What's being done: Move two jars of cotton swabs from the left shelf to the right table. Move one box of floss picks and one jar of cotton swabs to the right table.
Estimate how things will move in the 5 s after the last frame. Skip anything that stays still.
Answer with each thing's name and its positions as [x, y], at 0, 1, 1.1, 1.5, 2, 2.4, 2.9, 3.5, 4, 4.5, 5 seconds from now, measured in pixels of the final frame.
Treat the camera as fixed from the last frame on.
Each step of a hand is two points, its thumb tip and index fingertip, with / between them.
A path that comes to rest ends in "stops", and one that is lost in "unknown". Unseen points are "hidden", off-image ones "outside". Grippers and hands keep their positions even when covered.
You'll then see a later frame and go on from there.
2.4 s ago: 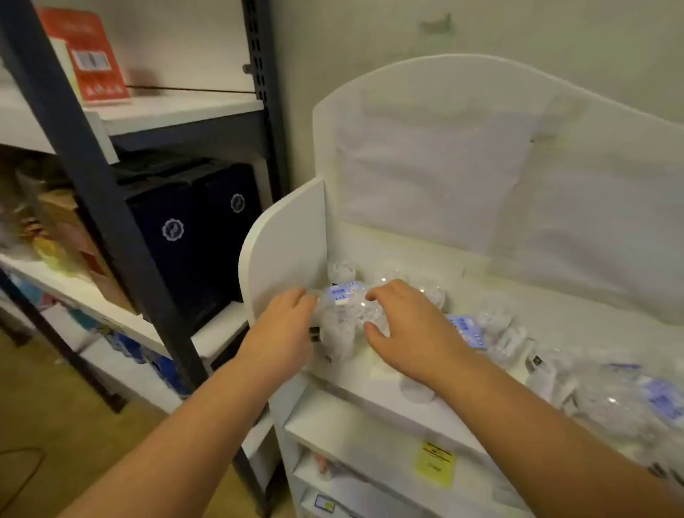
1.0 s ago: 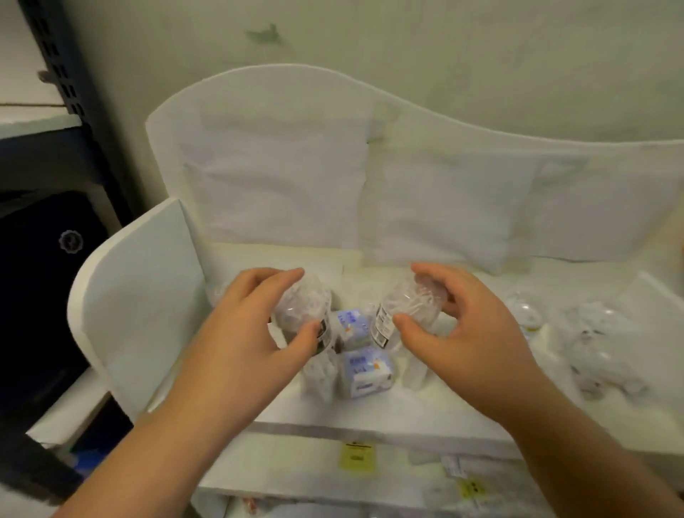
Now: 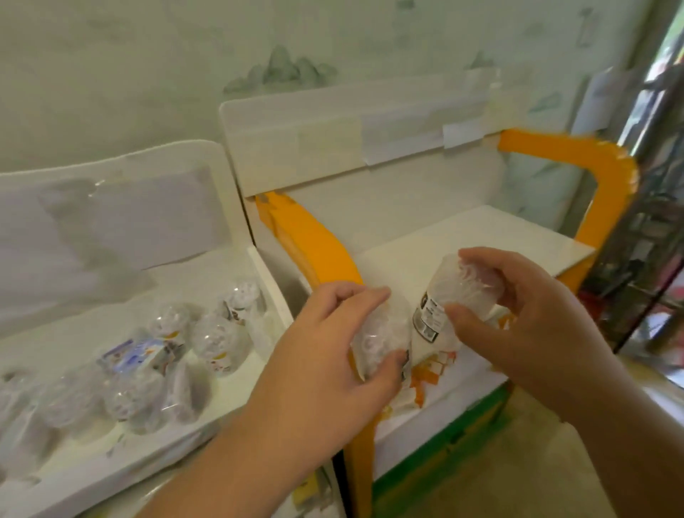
clear cotton swab jar with black label: [383, 340] [442, 202] [438, 213] [377, 242] [357, 241] [364, 239] [364, 239] hidden hidden hidden hidden
clear cotton swab jar with black label: [454, 299] [418, 229] [414, 232] [385, 244] [359, 249] stops
left hand: [407, 353]/[397, 287] [431, 221]/[417, 192] [425, 232]/[409, 206] [367, 256]/[352, 242] [348, 256]/[334, 239] [354, 262]/[331, 238] [419, 212]/[391, 185] [232, 293]/[189, 259] outside outside outside
right hand: [445, 319]/[458, 253] [425, 233]/[419, 211] [421, 234]/[413, 216] [390, 243]/[381, 229] [367, 248]/[356, 235] [380, 242]/[371, 226] [418, 217]/[408, 201] [315, 228]/[297, 194] [71, 391]/[54, 359] outside outside

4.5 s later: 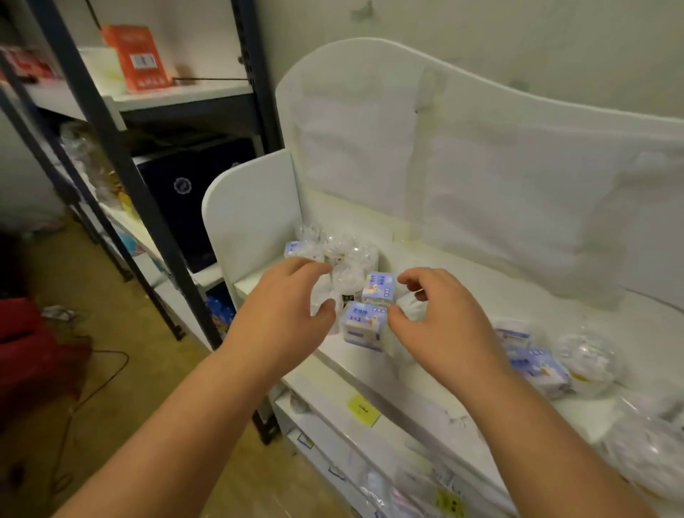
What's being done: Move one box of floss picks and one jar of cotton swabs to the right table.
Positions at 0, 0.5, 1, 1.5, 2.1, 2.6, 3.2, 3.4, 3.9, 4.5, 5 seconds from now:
blue box of floss picks: [296, 249] [296, 249] [302, 252] [257, 241] [237, 226] [286, 224] [492, 305] outside hidden hidden hidden
clear cotton swab jar with black label: [308, 235] [308, 235] [308, 235] [309, 232] [306, 221] [374, 224] outside hidden hidden hidden hidden
left hand: [333, 292]/[331, 254] [274, 264]/[284, 239] [295, 264]/[291, 254] [250, 256]/[247, 235] [232, 244]/[228, 218] [273, 233]/[282, 208] [474, 339]/[494, 282] [683, 499]/outside unknown
right hand: [392, 306]/[394, 281] [334, 271]/[341, 251] [297, 254]/[306, 239] [300, 228]/[306, 210] [286, 225]/[297, 208] [342, 215]/[360, 186] outside unknown

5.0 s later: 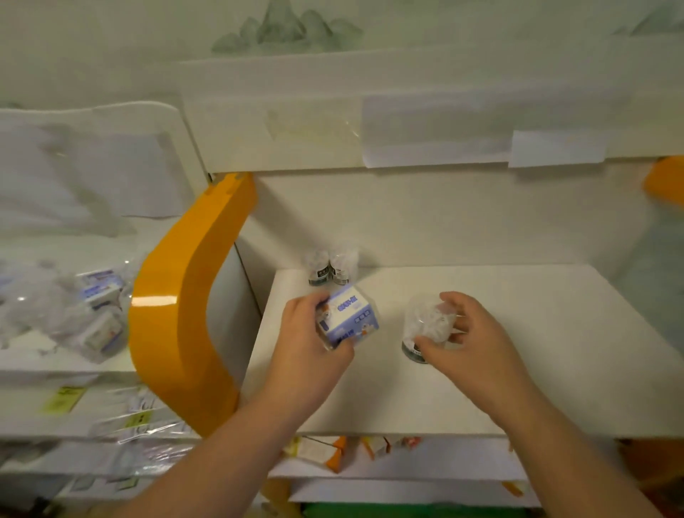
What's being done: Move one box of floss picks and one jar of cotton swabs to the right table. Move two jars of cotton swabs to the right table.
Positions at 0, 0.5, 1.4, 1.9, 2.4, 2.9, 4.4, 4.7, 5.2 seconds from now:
blue box of floss picks: [346, 317] [321, 304] [431, 248] [542, 265] [528, 258] [533, 258] hidden hidden hidden
clear cotton swab jar with black label: [427, 329] [357, 290] [345, 284] stops
left hand: [348, 339]/[333, 293] [325, 326]/[302, 287] [422, 275]/[416, 236] [526, 284]/[515, 252] [499, 268]/[501, 253] [508, 272]/[493, 245] [6, 298]/outside outside outside
right hand: [415, 342]/[435, 296] [348, 309]/[358, 272] [485, 304]/[493, 275] [614, 309]/[625, 280] [617, 314]/[620, 283] [618, 328]/[616, 296] [41, 248]/[43, 202] outside outside

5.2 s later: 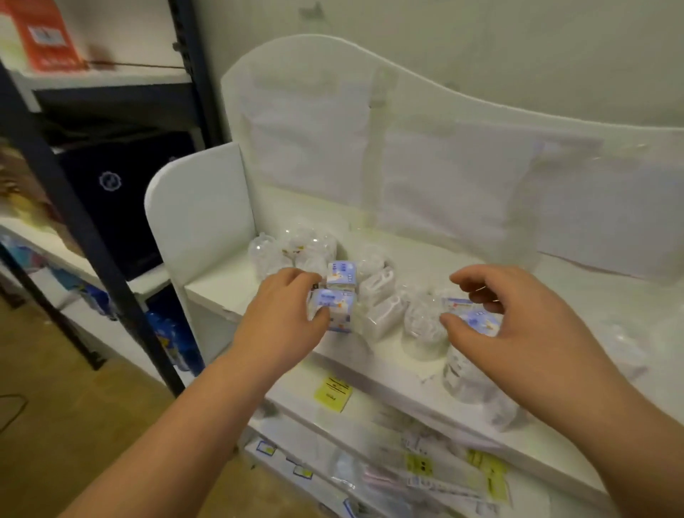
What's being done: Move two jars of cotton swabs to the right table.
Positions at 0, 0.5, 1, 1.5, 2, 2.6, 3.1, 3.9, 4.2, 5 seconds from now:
clear domed jar of cotton swabs: [267, 256] [264, 253] [263, 251] [212, 241] [199, 235] [388, 229] [671, 283] outside outside outside
clear plastic jar of cotton swabs: hidden [275, 272] [275, 272] [268, 268] [262, 239] [507, 280] outside outside outside outside
left hand: [323, 303]/[319, 272] [261, 260]/[266, 225] [258, 266]/[272, 237] [222, 251]/[211, 214] [212, 239]/[191, 196] [401, 245]/[392, 188] outside outside outside outside
right hand: [441, 318]/[444, 279] [330, 302]/[333, 276] [301, 283]/[306, 262] [267, 274]/[271, 258] [252, 242]/[265, 213] [480, 277]/[536, 229] outside outside outside outside

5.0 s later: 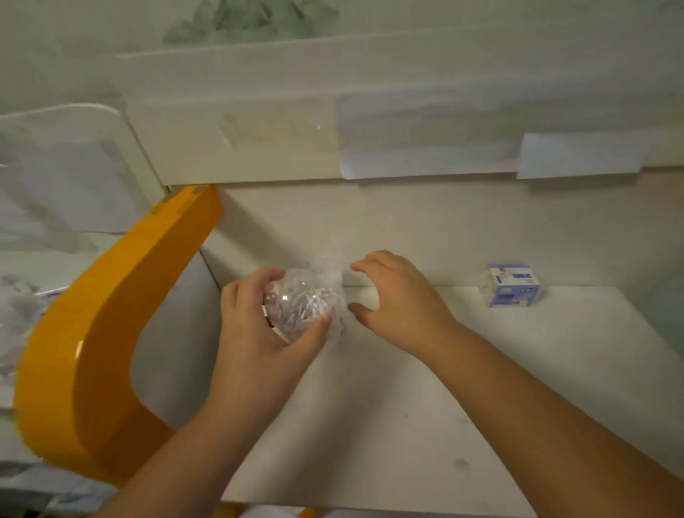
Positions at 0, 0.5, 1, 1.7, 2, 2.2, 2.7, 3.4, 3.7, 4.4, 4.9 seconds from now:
clear domed jar of cotton swabs: [302, 307] [408, 284] [413, 282] [425, 285] stops
left hand: [328, 322]/[285, 273] [439, 293]/[408, 255] [444, 307]/[406, 254] [278, 347]/[235, 275] [1, 328]/outside outside outside outside outside outside outside
right hand: [352, 308]/[353, 267] [553, 354]/[558, 315] [580, 384]/[579, 342] [350, 345]/[347, 305] [172, 317]/[178, 268] outside/[3, 241] outside outside outside outside outside

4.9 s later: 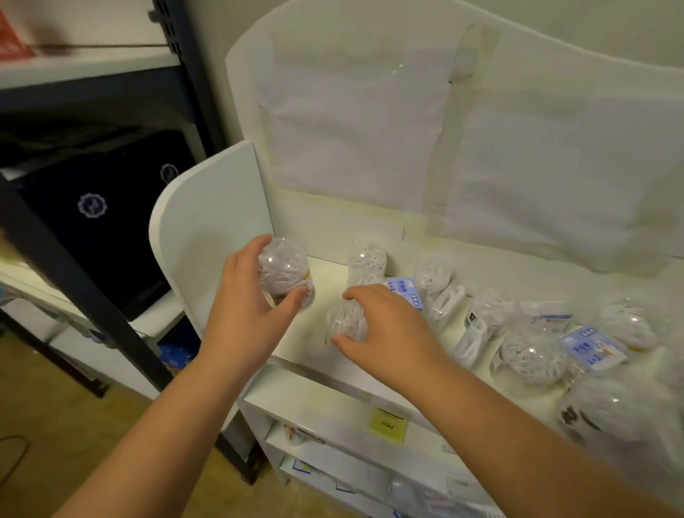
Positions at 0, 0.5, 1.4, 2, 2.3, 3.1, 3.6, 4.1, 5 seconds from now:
domed swab jar with yellow and white label: [285, 271] [490, 285] hidden hidden hidden hidden outside outside hidden
clear plastic jar of cotton swabs: [342, 327] [584, 338] hidden outside outside outside stops
left hand: [306, 287]/[268, 232] [512, 303]/[469, 214] unknown
right hand: [335, 333]/[341, 291] [589, 332]/[621, 263] unknown

